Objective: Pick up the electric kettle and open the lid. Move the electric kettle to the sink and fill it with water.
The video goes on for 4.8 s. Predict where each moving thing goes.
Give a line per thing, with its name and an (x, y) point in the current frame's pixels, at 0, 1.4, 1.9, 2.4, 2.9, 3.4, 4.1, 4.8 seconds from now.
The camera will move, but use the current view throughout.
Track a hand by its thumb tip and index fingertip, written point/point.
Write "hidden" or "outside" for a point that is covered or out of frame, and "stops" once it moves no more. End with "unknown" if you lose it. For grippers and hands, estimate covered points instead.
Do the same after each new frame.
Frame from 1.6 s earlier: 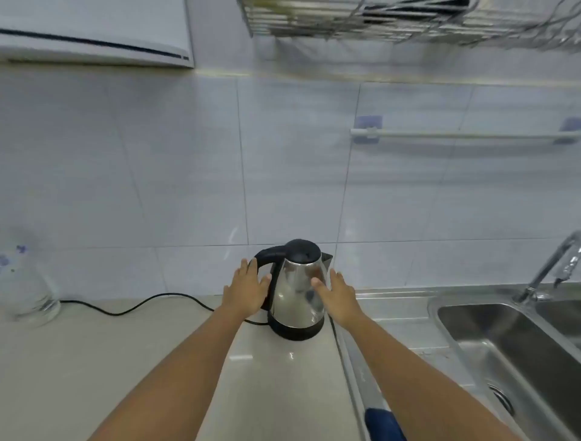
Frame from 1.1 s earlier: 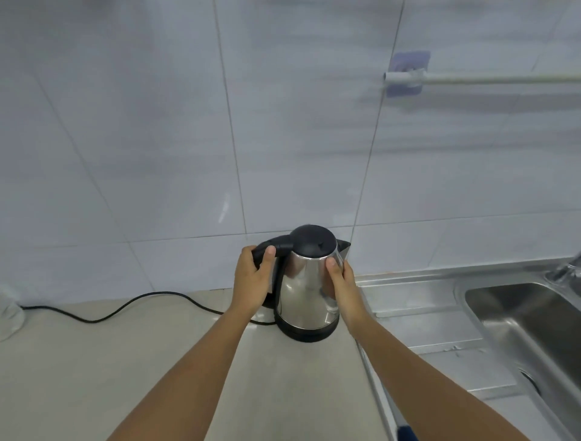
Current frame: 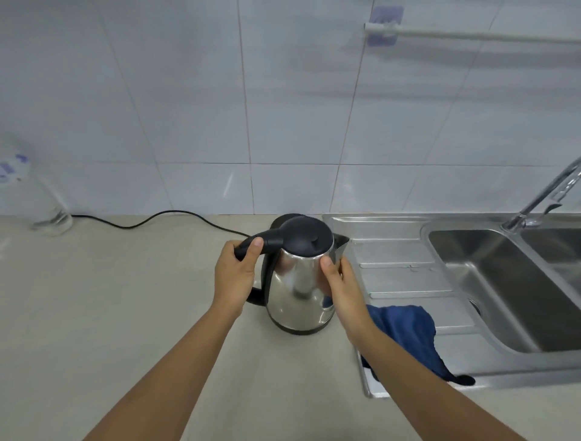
stainless steel electric kettle: (300, 276) (310, 313) (311, 311) (315, 312) (318, 317) (313, 322) (307, 306) (407, 258)
left hand: (255, 237)/(251, 250) (333, 263)/(309, 234) (325, 260)/(312, 235) (348, 280)/(314, 218) (296, 255)/(289, 218) (255, 283)/(221, 244) (269, 284)/(262, 277) (376, 213)/(356, 225)
right hand: (324, 257)/(322, 266) (318, 323)/(361, 288) (318, 325)/(359, 288) (318, 327)/(361, 288) (319, 330)/(357, 288) (320, 329)/(360, 290) (313, 324)/(352, 290) (424, 265)/(456, 247)

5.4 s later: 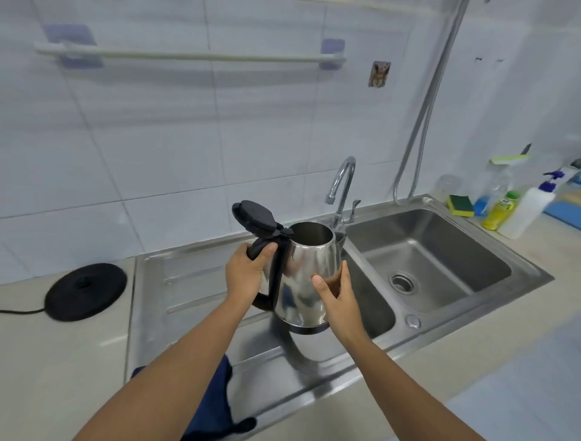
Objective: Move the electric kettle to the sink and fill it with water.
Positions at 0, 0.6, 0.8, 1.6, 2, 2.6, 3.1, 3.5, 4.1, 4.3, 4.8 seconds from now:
stainless steel electric kettle: (305, 277) (324, 263) (324, 253) (329, 243) (328, 246) (325, 248) (323, 248) (323, 245) (321, 250) (327, 247) (330, 248)
left hand: (271, 243)/(261, 259) (297, 229)/(287, 247) (296, 225)/(288, 240) (303, 219)/(292, 231) (302, 221)/(290, 235) (295, 226)/(290, 235) (292, 225)/(286, 235) (291, 221)/(285, 234) (294, 219)/(286, 234) (299, 217)/(291, 233) (302, 221)/(294, 232)
right hand: (313, 275)/(342, 258) (335, 255)/(345, 247) (358, 237)/(342, 243) (349, 213)/(358, 197) (347, 218)/(359, 201) (349, 223)/(359, 206) (351, 222)/(363, 211) (343, 225)/(330, 229) (343, 229)/(334, 238) (345, 226)/(336, 229) (346, 226)/(334, 232)

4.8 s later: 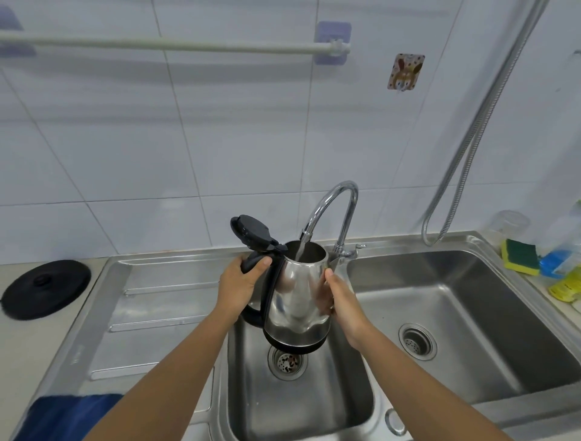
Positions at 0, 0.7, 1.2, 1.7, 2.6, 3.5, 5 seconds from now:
stainless steel electric kettle: (299, 296) (291, 288) (295, 287) (293, 288) (295, 289) (291, 290) (290, 285)
left hand: (267, 257)/(258, 268) (254, 251)/(247, 268) (257, 248)/(253, 260) (256, 251)/(250, 263) (260, 249)/(253, 262) (258, 246)/(250, 262) (257, 242)/(251, 257)
right hand: (325, 272)/(313, 275) (319, 266)/(307, 274) (320, 264)/(310, 265) (319, 267)/(309, 264) (322, 268)/(309, 271) (320, 266)/(308, 270) (319, 261)/(308, 267)

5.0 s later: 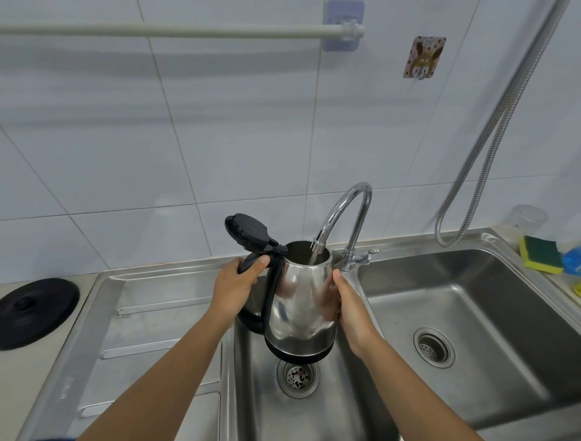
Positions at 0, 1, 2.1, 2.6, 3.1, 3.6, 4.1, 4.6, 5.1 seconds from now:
stainless steel electric kettle: (301, 301) (300, 299) (302, 299) (303, 301) (305, 302) (301, 305) (302, 298) (295, 300) (284, 323)
left hand: (263, 255)/(257, 270) (262, 253)/(255, 270) (264, 252)/(259, 267) (268, 253)/(260, 268) (270, 255)/(262, 270) (263, 261)/(257, 277) (260, 255)/(254, 270) (253, 262)/(249, 273) (242, 280)/(233, 294)
right hand: (332, 272)/(320, 279) (332, 271)/(322, 275) (335, 272)/(319, 278) (337, 271)/(324, 278) (338, 273)/(327, 278) (336, 279)/(322, 285) (358, 264)/(386, 249) (357, 250)/(381, 228) (332, 301)/(335, 294)

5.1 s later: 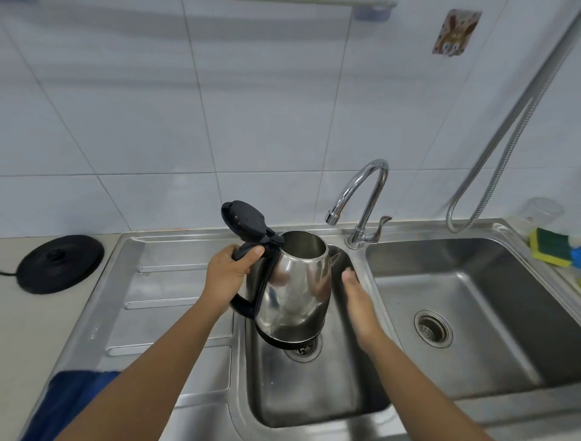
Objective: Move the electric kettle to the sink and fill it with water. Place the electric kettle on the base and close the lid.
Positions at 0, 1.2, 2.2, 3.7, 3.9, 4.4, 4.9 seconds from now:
stainless steel electric kettle: (294, 288) outside outside outside outside outside outside
left hand: (257, 246)/(247, 259) outside outside outside outside outside outside
right hand: (340, 273)/(343, 267) (5, 325)/outside outside outside outside outside outside

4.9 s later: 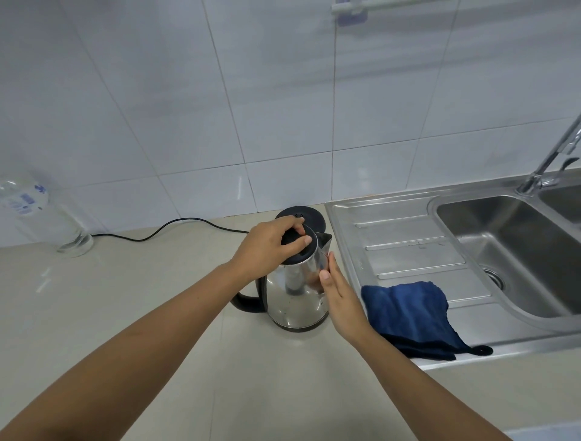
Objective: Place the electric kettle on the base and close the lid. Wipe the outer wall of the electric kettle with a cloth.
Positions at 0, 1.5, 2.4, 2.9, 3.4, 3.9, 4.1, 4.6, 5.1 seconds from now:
stainless steel electric kettle: (296, 282) (305, 279) (304, 268) (302, 257) (303, 259) (303, 259) stops
blue cloth: (413, 319) (412, 312) (333, 287) (330, 273) (333, 282) (328, 298) (322, 284) (313, 285) (313, 304)
left hand: (306, 238)/(303, 235) (277, 264)/(258, 261) (280, 255)/(266, 258) (278, 244)/(266, 247) (279, 245)/(266, 249) (278, 244)/(267, 247) (276, 242)/(265, 250) (272, 241)/(263, 254) (273, 239)/(263, 256)
right hand: (321, 268)/(328, 245) (401, 315)/(403, 288) (324, 284)/(347, 260) (328, 262)/(337, 250) (336, 273)/(346, 262) (332, 314)/(310, 299) (323, 293)/(301, 288) (314, 291)/(293, 287) (308, 322)/(300, 296)

